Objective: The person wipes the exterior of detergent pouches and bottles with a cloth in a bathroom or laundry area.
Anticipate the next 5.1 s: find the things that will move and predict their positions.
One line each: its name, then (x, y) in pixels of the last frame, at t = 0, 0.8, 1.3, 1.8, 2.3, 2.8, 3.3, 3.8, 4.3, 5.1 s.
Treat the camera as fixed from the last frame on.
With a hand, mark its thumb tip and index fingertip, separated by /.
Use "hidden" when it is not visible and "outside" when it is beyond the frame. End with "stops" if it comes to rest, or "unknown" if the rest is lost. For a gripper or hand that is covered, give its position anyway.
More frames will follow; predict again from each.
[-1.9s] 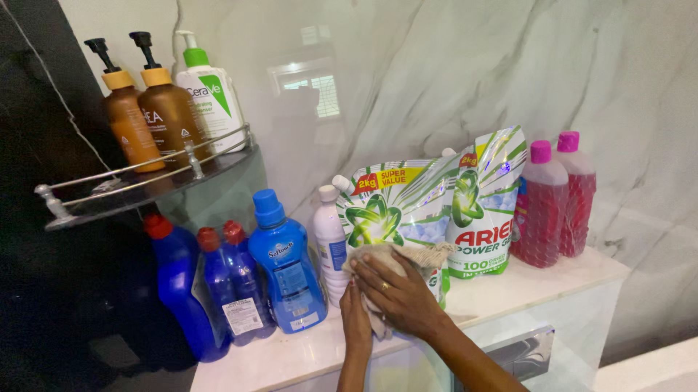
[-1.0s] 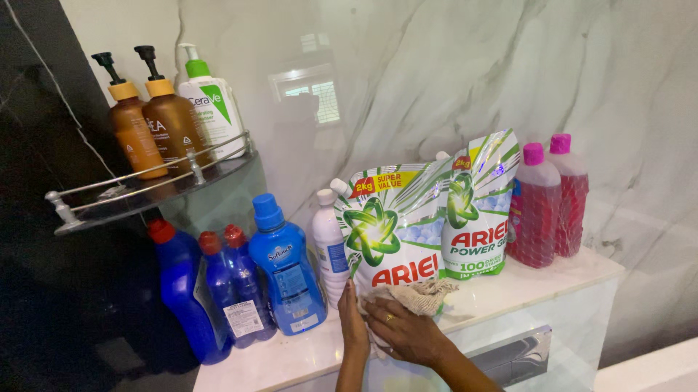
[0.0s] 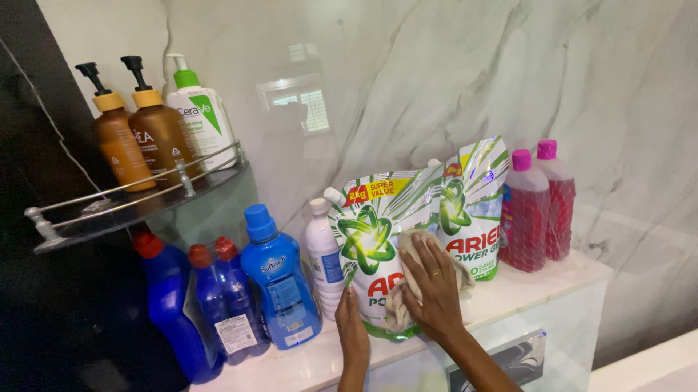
beige cleaning cloth: (428, 277) (400, 256) (414, 259) (409, 266) (412, 292) (417, 295) (417, 294) (413, 293) (410, 295) (413, 281)
Ariel detergent pouch: (387, 249) (390, 248) (391, 245) (388, 238) (387, 235) (387, 232) stops
left hand: (351, 296)/(350, 286) (349, 294)/(355, 283) (354, 280)/(349, 270) (352, 282)/(347, 272) (348, 275)/(352, 269) (351, 273)/(352, 267) (350, 272)/(355, 266) (350, 270)/(354, 265) (351, 273)/(353, 267) (345, 270)/(354, 264)
right hand: (404, 285)/(405, 249) (372, 266)/(379, 221) (385, 267)/(391, 229) (385, 273)/(390, 233) (395, 297)/(401, 256) (402, 303)/(411, 262) (403, 305)/(414, 260) (401, 302)/(413, 262) (415, 300)/(419, 275) (424, 273)/(428, 264)

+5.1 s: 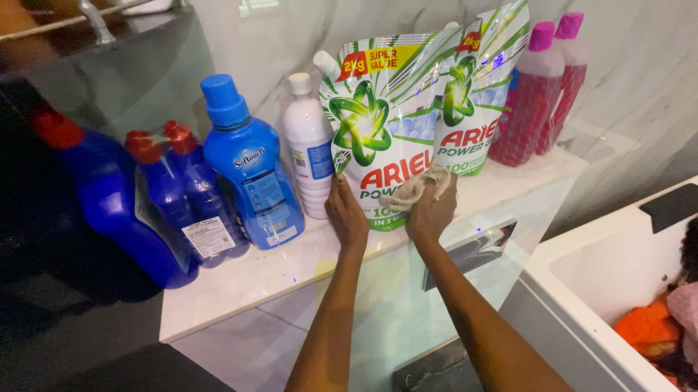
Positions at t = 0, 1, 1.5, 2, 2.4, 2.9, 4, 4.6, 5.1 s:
beige cleaning cloth: (417, 191) (419, 191) (401, 131) (412, 191) (417, 197) (421, 191) (405, 139) (394, 142) (397, 143)
Ariel detergent pouch: (385, 132) (386, 128) (388, 138) (390, 137) (393, 139) stops
left hand: (341, 177)/(346, 170) (342, 177)/(347, 174) (343, 187)/(337, 176) (344, 182)/(345, 174) (375, 183)/(337, 167) (380, 189)/(358, 158) (380, 193)/(353, 160) (370, 192)/(348, 159) (370, 194)/(355, 169)
right hand: (431, 182)/(434, 171) (432, 183)/(435, 173) (374, 154)/(388, 108) (385, 219)/(392, 176) (392, 222)/(406, 180) (397, 223)/(409, 182) (371, 188)/(354, 132) (363, 185)/(351, 138) (369, 184)/(358, 138)

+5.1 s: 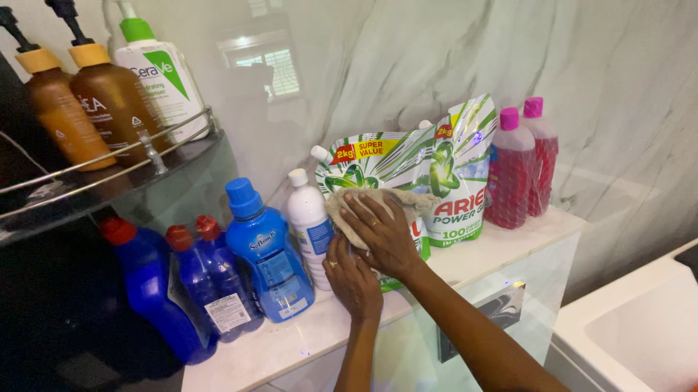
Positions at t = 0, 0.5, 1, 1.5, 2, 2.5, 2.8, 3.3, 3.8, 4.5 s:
beige cleaning cloth: (375, 212) (397, 224) (406, 231) (403, 227) (401, 225) (405, 226) (403, 226) (409, 223) (408, 222) (404, 224)
Ariel detergent pouch: (377, 209) (380, 207) (381, 204) (379, 200) (377, 197) (377, 200) (374, 198) (371, 199) (371, 194) (370, 191)
left hand: (358, 256)/(344, 235) (361, 257)/(346, 230) (369, 252)/(347, 233) (372, 254)/(352, 237) (380, 259)/(367, 254) (384, 253)/(373, 224) (384, 251)/(372, 222) (391, 258)/(371, 226) stops
right hand: (357, 247)/(343, 211) (364, 254)/(367, 215) (379, 250)/(392, 218) (383, 249)/(389, 215) (383, 247)/(392, 210) (387, 249)/(397, 214) (385, 248)/(396, 213) (399, 244)/(406, 211) (400, 238)/(407, 209) (395, 247)/(399, 214)

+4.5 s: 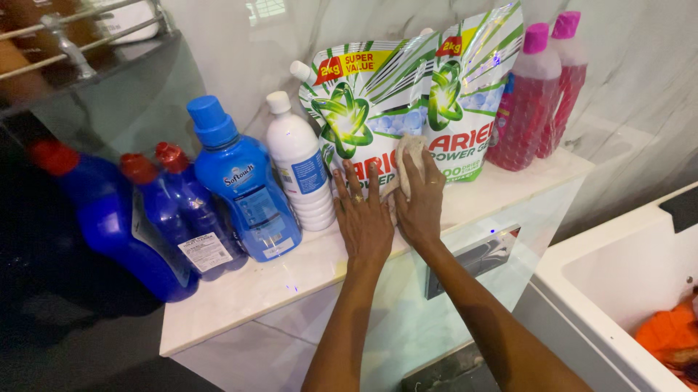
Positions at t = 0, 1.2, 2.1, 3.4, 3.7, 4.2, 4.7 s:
beige cleaning cloth: (410, 166) (363, 125) (398, 181) (425, 174) (427, 159) (423, 125) (421, 113)
Ariel detergent pouch: (372, 123) (375, 130) (379, 133) stops
left hand: (388, 201)/(370, 164) (374, 209)/(352, 177) (372, 207)/(357, 171) (389, 208)/(377, 167) (392, 210)/(377, 170) (388, 214)/(377, 166) (386, 216)/(375, 175)
right hand: (398, 191)/(406, 152) (346, 165)/(329, 124) (382, 216)/(369, 179) (397, 202)/(413, 155) (401, 181)/(415, 131) (398, 148)/(417, 94) (400, 126)/(413, 77)

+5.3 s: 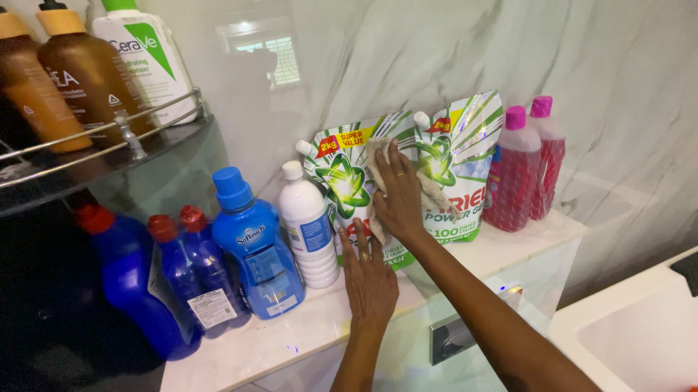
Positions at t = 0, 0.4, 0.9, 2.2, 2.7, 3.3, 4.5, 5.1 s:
beige cleaning cloth: (399, 184) (392, 171) (400, 218) (361, 197) (361, 187) (354, 174) (392, 193) (398, 222)
left hand: (383, 268)/(370, 234) (381, 266)/(373, 228) (380, 269)/(373, 225) (383, 268)/(376, 246) (386, 266)/(371, 239) (384, 266)/(369, 238) (388, 264)/(369, 228) (378, 262)/(356, 224)
right hand: (379, 193)/(379, 152) (377, 176)/(384, 140) (393, 219)/(391, 191) (351, 223)/(333, 192) (342, 215)/(321, 182) (324, 198)/(313, 164) (370, 207)/(367, 175) (376, 248)/(369, 216)

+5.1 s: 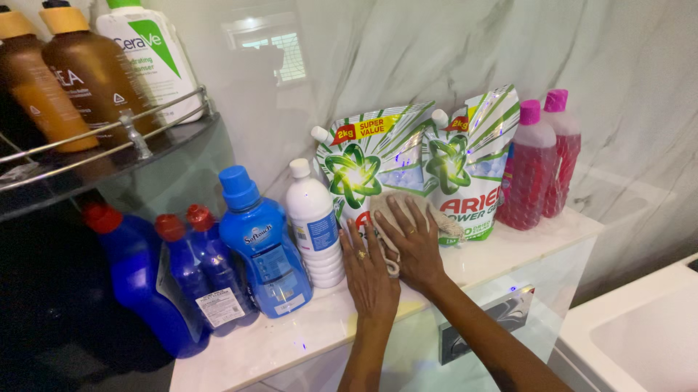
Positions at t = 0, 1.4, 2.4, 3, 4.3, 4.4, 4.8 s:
beige cleaning cloth: (408, 221) (365, 182) (366, 152) (391, 175) (416, 250) (416, 252) (423, 256)
left hand: (387, 261)/(365, 222) (395, 262)/(352, 238) (400, 266)/(364, 226) (402, 269)/(368, 231) (389, 271)/(366, 227) stops
right hand: (384, 247)/(378, 214) (342, 217)/(320, 173) (339, 176)/(335, 125) (369, 202)/(366, 161) (393, 261)/(423, 220) (393, 260)/(423, 229) (397, 266)/(428, 231)

